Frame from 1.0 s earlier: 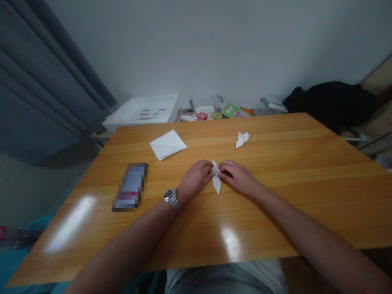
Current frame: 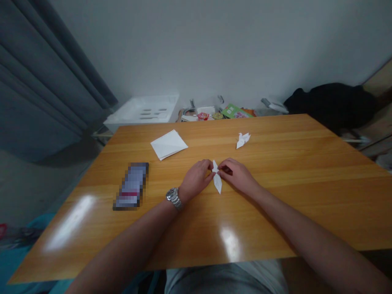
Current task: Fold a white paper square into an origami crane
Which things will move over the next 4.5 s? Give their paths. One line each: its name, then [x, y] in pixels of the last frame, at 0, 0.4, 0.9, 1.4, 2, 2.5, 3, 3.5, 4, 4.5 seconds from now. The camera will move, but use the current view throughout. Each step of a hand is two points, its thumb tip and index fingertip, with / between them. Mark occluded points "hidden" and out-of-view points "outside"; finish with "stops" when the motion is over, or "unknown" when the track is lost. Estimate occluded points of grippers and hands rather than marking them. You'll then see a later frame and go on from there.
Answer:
left hand: [214, 173]/[213, 170] [213, 171]/[214, 170] [216, 175]/[215, 170] [214, 174]/[214, 172] [211, 181]/[215, 175] [213, 185]/[218, 175] [214, 187]/[218, 173] [217, 187]/[217, 174] [214, 183]/[216, 175] [213, 179]/[215, 174]
right hand: [219, 172]/[220, 171] [219, 173]/[216, 172] [220, 176]/[214, 175] [222, 173]/[217, 172] [223, 173]/[220, 177] [226, 173]/[222, 175] [218, 181]/[214, 168] [219, 186]/[216, 169] [224, 180]/[219, 167] [223, 176]/[217, 175]

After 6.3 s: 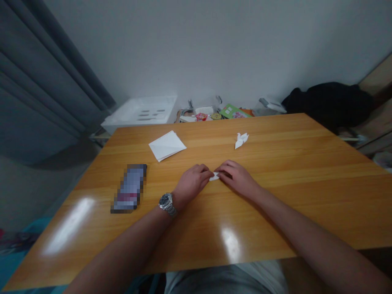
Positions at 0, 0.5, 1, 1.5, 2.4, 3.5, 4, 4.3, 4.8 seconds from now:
partly folded white paper crane: [214, 176] [212, 178] [213, 178] [215, 178] [214, 172] [213, 168] [212, 167] [214, 169] [215, 172]
left hand: [210, 178]/[213, 178] [210, 176]/[212, 173] [210, 177]/[211, 173] [213, 179]/[212, 177] [212, 178]/[213, 177] [210, 173]/[210, 171] [213, 174]/[212, 170] stops

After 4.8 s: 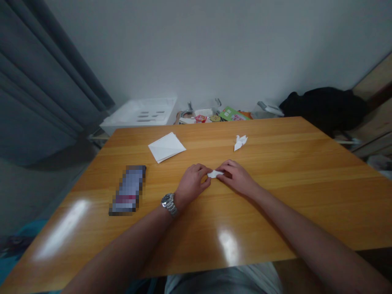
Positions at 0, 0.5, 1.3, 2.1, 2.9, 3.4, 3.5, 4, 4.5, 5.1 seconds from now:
left hand: [210, 178]/[213, 173] [212, 177]/[213, 175] [212, 188]/[215, 176] [215, 189]/[216, 176] [214, 184]/[215, 177] [212, 179]/[212, 179] stops
right hand: [219, 175]/[216, 172] [220, 174]/[218, 173] [224, 178]/[219, 174] [214, 193]/[210, 171] [222, 184]/[217, 167] [220, 179]/[215, 177] [220, 180]/[215, 180] [218, 179]/[215, 179] [218, 177]/[216, 176] [217, 176]/[216, 178]

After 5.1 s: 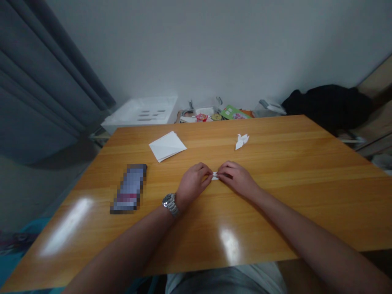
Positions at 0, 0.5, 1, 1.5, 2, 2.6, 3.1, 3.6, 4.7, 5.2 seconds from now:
left hand: [212, 176]/[212, 177] [213, 176]/[212, 178] [214, 177]/[213, 178] [214, 177]/[212, 180] [214, 178]/[213, 179] [213, 178]/[214, 179] [215, 182]/[216, 179] [212, 176]/[213, 177] [215, 186]/[218, 178] [218, 188]/[220, 176]
right hand: [218, 175]/[217, 177] [218, 176]/[218, 178] [218, 176]/[217, 178] [221, 176]/[221, 177] [222, 175]/[222, 178] [224, 176]/[223, 178] [224, 175]/[223, 177] [220, 178]/[220, 176] [224, 177]/[219, 175] [222, 185]/[216, 169]

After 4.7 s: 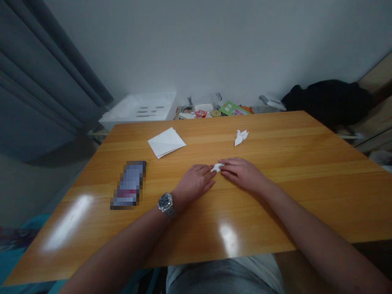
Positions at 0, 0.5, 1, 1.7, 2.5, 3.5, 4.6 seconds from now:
left hand: [215, 182]/[217, 174] [217, 184]/[219, 172] [217, 183]/[219, 173] [219, 184]/[220, 176] [218, 181]/[220, 175] [214, 173]/[212, 166] [214, 173]/[215, 167]
right hand: [223, 173]/[218, 171] [221, 181]/[215, 166] [223, 175]/[219, 159] [224, 170]/[218, 160] [222, 170]/[219, 166] [218, 173]/[215, 166] [218, 173]/[217, 167]

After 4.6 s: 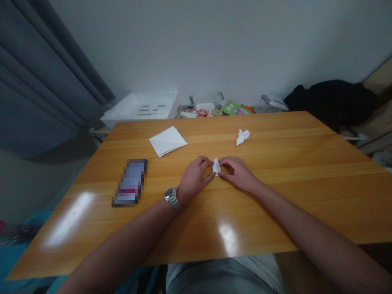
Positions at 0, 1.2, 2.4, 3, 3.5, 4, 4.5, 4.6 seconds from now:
left hand: [215, 173]/[216, 166] [214, 172]/[214, 172] [216, 175]/[216, 174] [215, 178]/[215, 175] [214, 180]/[215, 174] [218, 183]/[218, 177] stops
right hand: [219, 172]/[218, 167] [219, 172]/[217, 171] [222, 174]/[216, 174] [223, 176]/[216, 175] stops

